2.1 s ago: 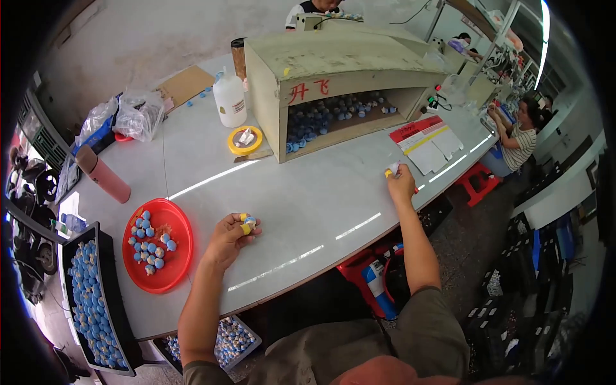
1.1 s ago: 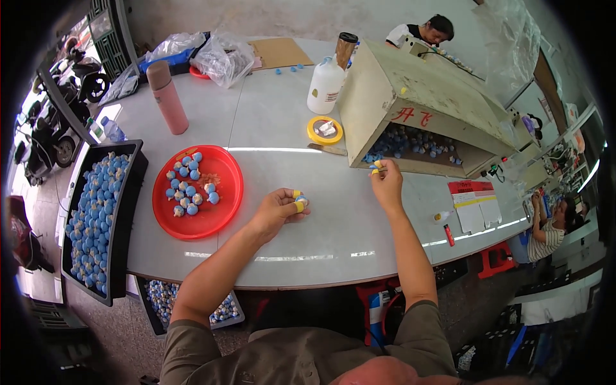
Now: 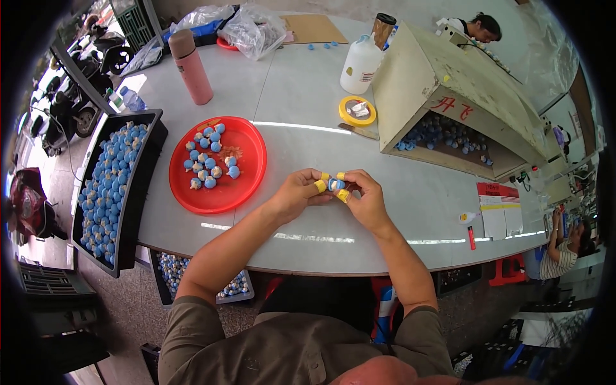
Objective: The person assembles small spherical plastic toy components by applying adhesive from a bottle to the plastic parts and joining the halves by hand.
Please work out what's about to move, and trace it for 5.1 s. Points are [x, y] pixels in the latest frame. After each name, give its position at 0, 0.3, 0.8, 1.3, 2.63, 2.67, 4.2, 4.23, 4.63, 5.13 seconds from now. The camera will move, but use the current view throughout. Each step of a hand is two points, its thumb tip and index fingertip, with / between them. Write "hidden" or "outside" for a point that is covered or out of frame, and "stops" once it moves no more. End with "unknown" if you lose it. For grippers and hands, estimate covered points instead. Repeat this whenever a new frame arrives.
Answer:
right hand: [340, 191]/[341, 177] [341, 193]/[340, 178] [343, 192]/[343, 173] [343, 192]/[345, 174] [335, 185]/[338, 187] [335, 185]/[338, 187] [338, 184]/[345, 195] [339, 184]/[345, 195] [337, 182]/[340, 189] [340, 184]/[337, 180]

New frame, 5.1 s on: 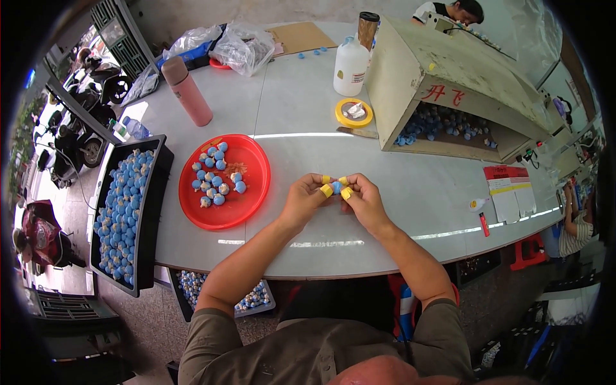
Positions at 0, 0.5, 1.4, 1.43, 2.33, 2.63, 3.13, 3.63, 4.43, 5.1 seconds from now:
blue and white round toy body: [335, 188] [337, 192] [338, 194] [338, 194] [337, 196] [336, 193] [322, 184] [242, 176] stops
blue half-shell toy cap: [337, 187] [339, 192] [339, 193] [339, 193] [338, 195] [337, 192] [324, 184] [242, 176] stops
blue and white round toy body: hidden hidden hidden hidden hidden hidden hidden hidden [381, 175] [337, 201]
left hand: [331, 184]/[333, 179] [333, 189]/[337, 190] [334, 192]/[337, 192] [334, 192]/[337, 192] [335, 195]/[335, 194] [332, 194]/[334, 192] [322, 183]/[319, 179] [242, 182]/[238, 163] [348, 181]/[349, 177] [339, 201]/[342, 195]
right hand: [344, 187]/[341, 184] [345, 192]/[341, 189] [346, 193]/[344, 191] [346, 193]/[344, 191] [345, 197]/[343, 194] [343, 196]/[341, 192] [354, 179]/[349, 174] [428, 124]/[430, 115] [383, 180]/[382, 172] [401, 193]/[410, 180]

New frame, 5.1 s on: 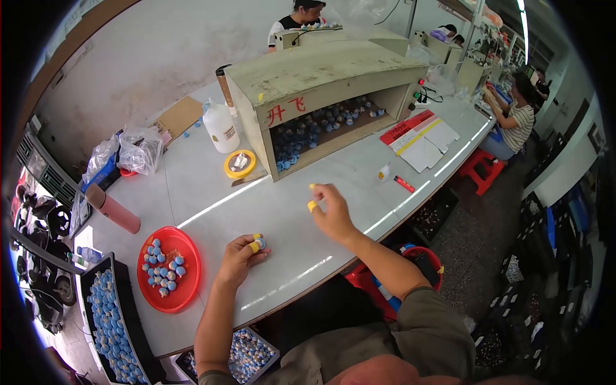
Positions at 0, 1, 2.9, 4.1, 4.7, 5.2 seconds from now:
small glue squeeze bottle: [384, 173] [277, 226] [275, 241] [304, 202] [387, 175] [381, 176]
right hand: [309, 208]/[310, 193] [276, 232]/[273, 221] [277, 243]/[272, 235] [306, 206]/[306, 193] [381, 177]/[391, 168] [305, 164]/[302, 160]

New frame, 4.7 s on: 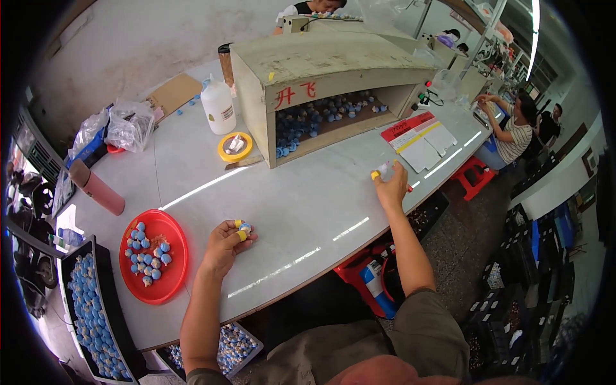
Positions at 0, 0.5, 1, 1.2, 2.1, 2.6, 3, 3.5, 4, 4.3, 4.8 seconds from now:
blue half-shell toy cap: hidden hidden [308, 153] [292, 172] [252, 218] stops
left hand: [246, 230]/[245, 224] [248, 231]/[245, 223] [246, 229]/[243, 221] [245, 225]/[243, 218] [241, 220]/[239, 213] [240, 220]/[243, 215] [242, 222]/[245, 216] [247, 223]/[248, 219] [250, 225]/[251, 221] [247, 223]/[249, 219] [243, 220]/[247, 216]
right hand: [377, 173]/[389, 164] [302, 152]/[298, 147] [310, 154]/[306, 146] [297, 172]/[293, 164] [256, 221]/[249, 212] [254, 217]/[250, 208] [256, 221]/[248, 210] [260, 224]/[248, 213] [261, 224]/[250, 214] [257, 222]/[252, 210] [252, 219]/[253, 213]

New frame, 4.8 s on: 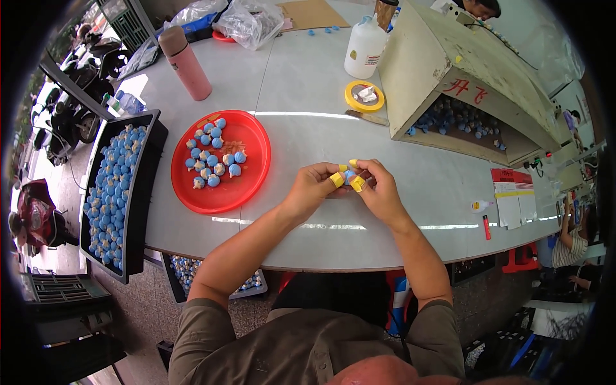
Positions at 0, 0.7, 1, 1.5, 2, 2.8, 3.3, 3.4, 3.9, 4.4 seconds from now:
blue and white round toy body: [347, 177] [348, 186] [347, 182] [345, 177] [343, 172] [347, 181] [345, 183] [346, 182] [333, 161] [237, 144]
blue half-shell toy cap: [349, 176] hidden hidden hidden [344, 171] [348, 180] [346, 182] [347, 181] [333, 160] [237, 144]
left hand: [343, 173]/[346, 171] [346, 177]/[347, 181] [350, 179]/[350, 182] [347, 179]/[348, 182] [340, 170]/[340, 168] [339, 178]/[343, 178] [339, 180]/[343, 180] [339, 179]/[343, 180] [333, 161]/[328, 155] [237, 146]/[227, 128]
right hand: [352, 178]/[355, 172] [353, 174]/[358, 186] [356, 176]/[361, 187] [354, 175]/[360, 186] [354, 173]/[352, 173] [354, 181]/[352, 179] [351, 183]/[352, 183] [351, 181]/[351, 181] [371, 167]/[366, 163] [428, 138]/[433, 130]

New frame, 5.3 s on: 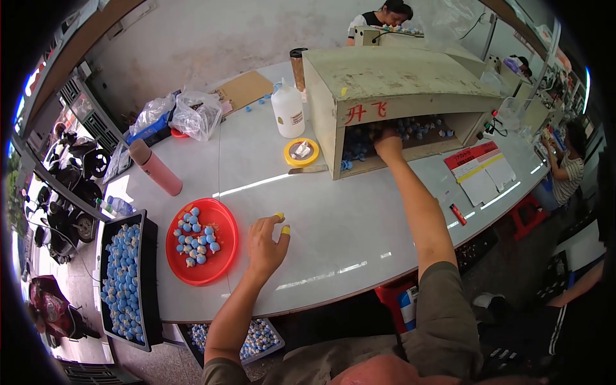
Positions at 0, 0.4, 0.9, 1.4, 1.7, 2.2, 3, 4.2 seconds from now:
small glue squeeze bottle: [443, 200] [443, 200] [441, 200] [354, 203] [331, 229] [330, 237] [325, 243] [325, 242]
blue and white round toy body: hidden [325, 229] [305, 233] stops
left hand: [285, 229]/[281, 218] [322, 235]/[321, 219] [306, 234]/[309, 225] [307, 235]/[310, 227] [307, 236]/[311, 230] unknown
right hand: [378, 133]/[381, 123] [330, 223]/[325, 207] [428, 201]/[443, 194] [353, 209]/[357, 197] [325, 233]/[324, 222] [325, 237]/[326, 229] [322, 243]/[322, 235] [322, 243]/[322, 233]

